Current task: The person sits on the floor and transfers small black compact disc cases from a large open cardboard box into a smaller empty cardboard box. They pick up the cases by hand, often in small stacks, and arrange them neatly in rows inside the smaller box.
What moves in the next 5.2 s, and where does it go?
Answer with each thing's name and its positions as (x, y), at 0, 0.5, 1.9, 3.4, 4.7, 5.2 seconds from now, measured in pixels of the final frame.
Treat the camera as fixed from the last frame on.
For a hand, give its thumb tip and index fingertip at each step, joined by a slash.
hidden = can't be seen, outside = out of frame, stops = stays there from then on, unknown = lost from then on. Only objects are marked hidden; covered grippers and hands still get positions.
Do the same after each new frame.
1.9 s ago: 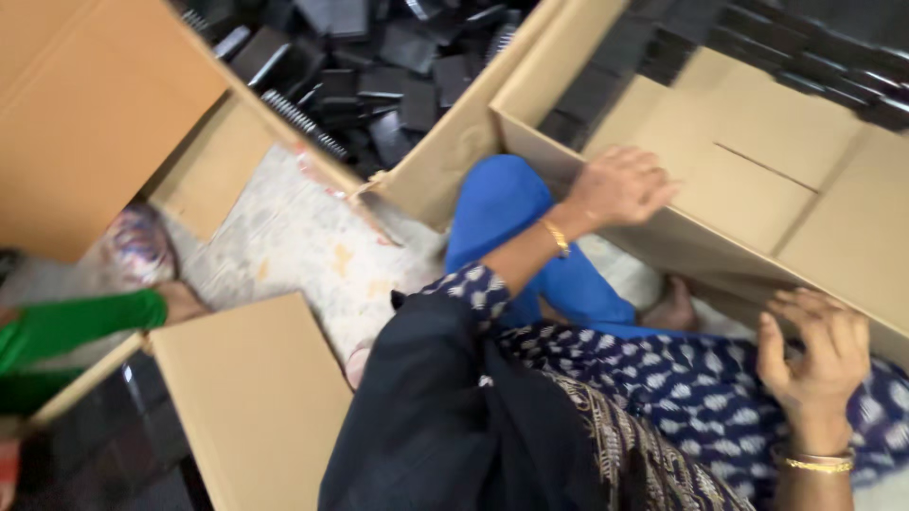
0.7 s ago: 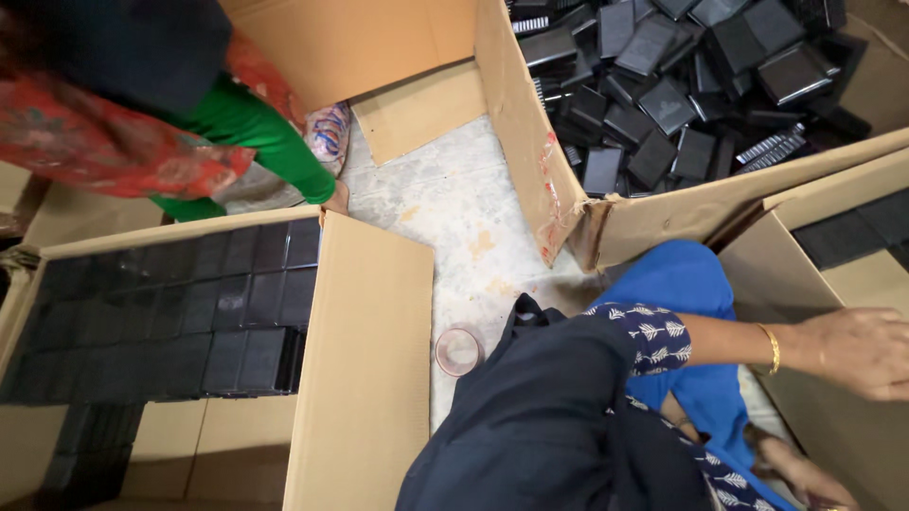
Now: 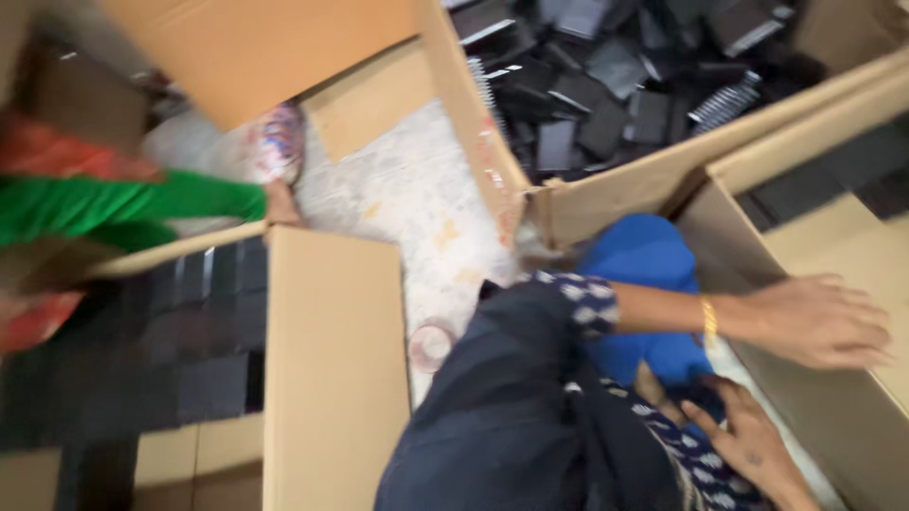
stack of black plastic cases: hidden hidden (737, 200) (754, 246) (748, 288) (715, 294)
left hand: (889, 366)/(884, 348) outside outside (717, 92)/(743, 55) (716, 225)/(724, 194) (708, 245)/(717, 239)
right hand: (692, 404)/(708, 375) (883, 249)/(901, 214) (718, 229)/(775, 167) (726, 260)/(775, 215) (714, 305)/(776, 261) (685, 326)/(742, 259)

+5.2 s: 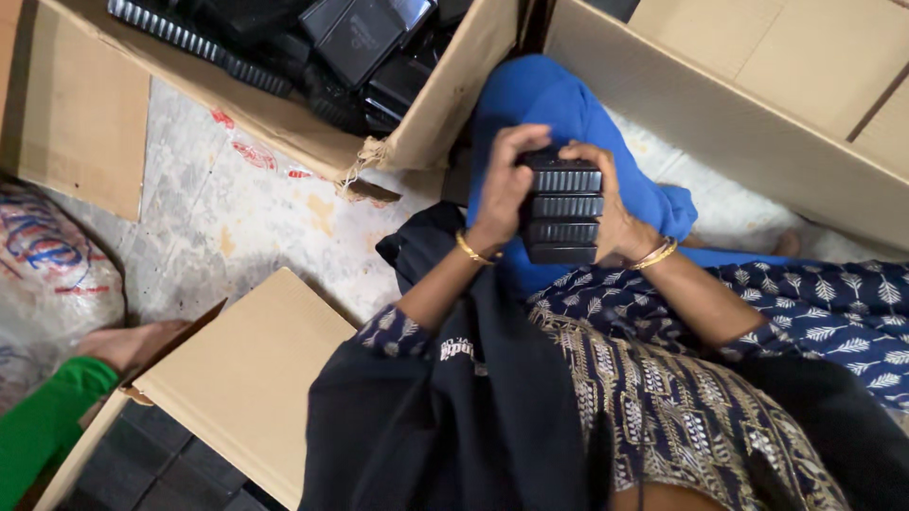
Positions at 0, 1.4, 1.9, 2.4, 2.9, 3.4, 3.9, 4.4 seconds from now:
stack of black plastic cases: (562, 210) (558, 209) (863, 51) outside outside outside stops
left hand: (524, 169)/(533, 139) (538, 149)/(555, 139) (545, 120)/(537, 81) (557, 106)/(551, 78) (574, 105)/(566, 79) (517, 112)/(522, 102) outside outside
right hand: (554, 255)/(568, 156) (561, 263)/(597, 151) (880, 131)/(861, 10) outside outside outside (729, 66)/outside (726, 70)/(739, 13)

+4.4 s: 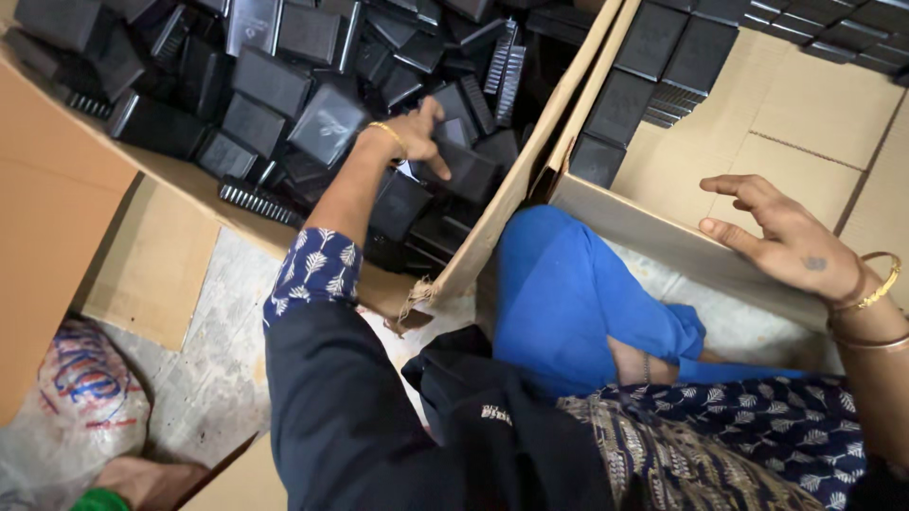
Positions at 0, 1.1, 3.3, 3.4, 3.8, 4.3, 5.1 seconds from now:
stack of black plastic cases: hidden hidden (585, 297) (590, 294) (592, 324) (565, 321) (586, 342)
right hand: (706, 230)/(704, 189) (712, 234)/(709, 194) (562, 326)/(593, 262) (572, 328)/(591, 259) (581, 334)/(611, 276) (564, 354)/(580, 287) (579, 376)/(599, 297)

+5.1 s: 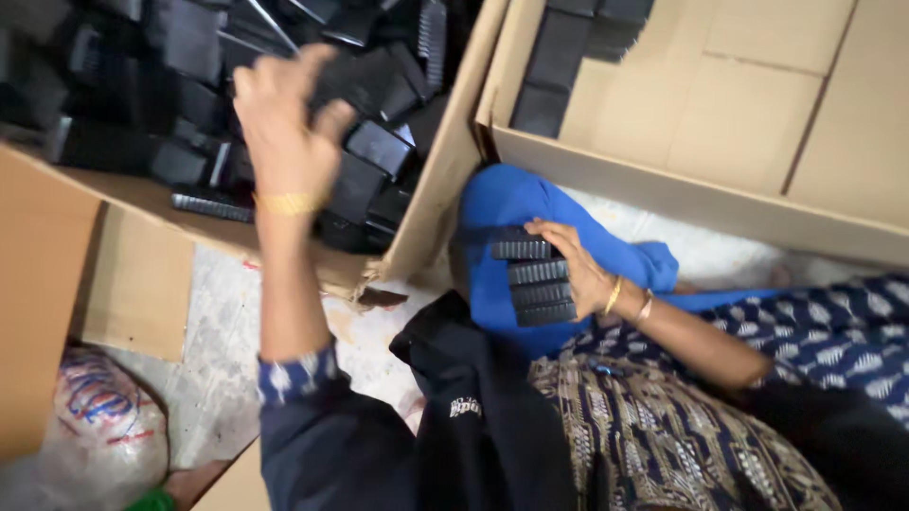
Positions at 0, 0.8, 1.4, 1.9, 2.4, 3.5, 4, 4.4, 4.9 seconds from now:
stack of black plastic cases: (537, 278) (526, 271) (513, 279) (524, 279) (688, 82) (585, 67) stops
left hand: (344, 119)/(327, 61) (486, 213)/(505, 210) (470, 230)/(485, 205) (481, 249)/(503, 205) (522, 229)/(511, 203) (493, 239)/(491, 229) (341, 83)/(359, 52) (306, 133)/(326, 87) (310, 130)/(322, 97)
right hand: (540, 312)/(542, 232) (533, 321)/(540, 210) (523, 326)/(540, 227) (534, 322)/(543, 222) (694, 94)/(673, 77) (673, 130)/(660, 72) (646, 217)/(628, 165) (629, 222)/(612, 170) (658, 229)/(646, 177)

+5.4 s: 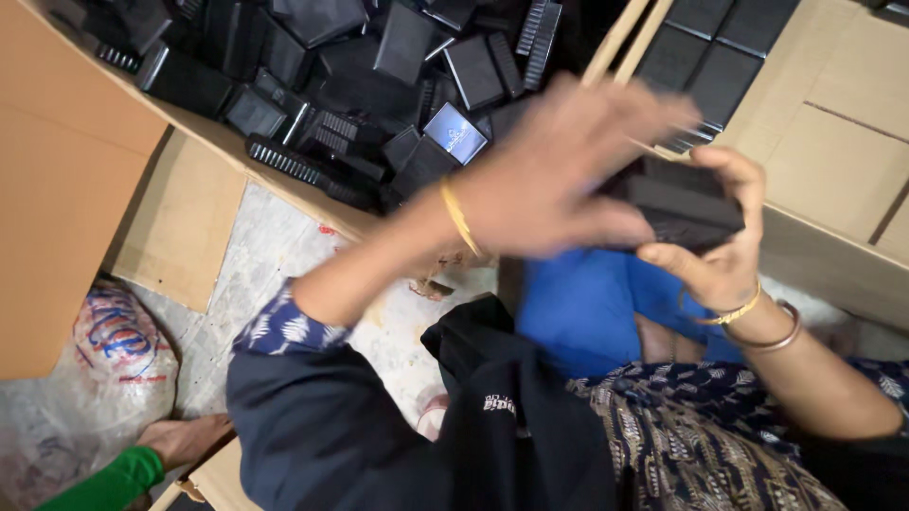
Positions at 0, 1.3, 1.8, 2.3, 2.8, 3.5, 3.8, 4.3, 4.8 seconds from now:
stack of black plastic cases: (673, 206) (598, 321) (591, 326) (671, 281) (641, 309) (610, 308) (626, 304) (637, 303) (622, 332)
left hand: (636, 218)/(672, 100) (394, 113)/(395, 21) (430, 87)/outside (589, 246)/(487, 180) (602, 300)/(580, 226) (546, 263)/(551, 248) (489, 312)/(488, 307) (531, 425)/(540, 351) (595, 307)/(635, 267)
right hand: (639, 247)/(707, 149) (605, 347)/(569, 282) (607, 349)/(556, 313) (706, 282)/(658, 242) (661, 335)/(657, 242) (593, 351)/(637, 261) (605, 351)/(649, 256) (614, 353)/(655, 255) (597, 377)/(642, 282)

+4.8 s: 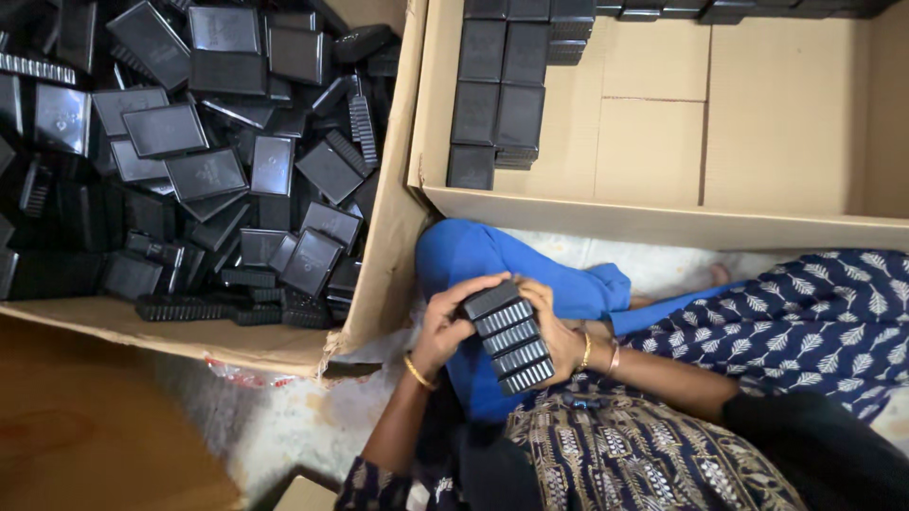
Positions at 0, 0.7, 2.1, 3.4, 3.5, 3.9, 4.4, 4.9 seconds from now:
stack of black plastic cases: (508, 338) (505, 353) (523, 175) (516, 152) stops
left hand: (475, 326)/(496, 278) (471, 332)/(469, 279) (497, 268)/(487, 250) (507, 268)/(499, 255) (507, 268)/(501, 255) (508, 270)/(502, 257) (442, 310)/(446, 291) (319, 268)/(300, 222)
right hand: (524, 385)/(520, 285) (525, 390)/(500, 293) (510, 161)/(502, 175) (677, 450)/outside (688, 443)/outside (746, 458)/outside (767, 354)/(663, 455) (705, 320)/(643, 309)

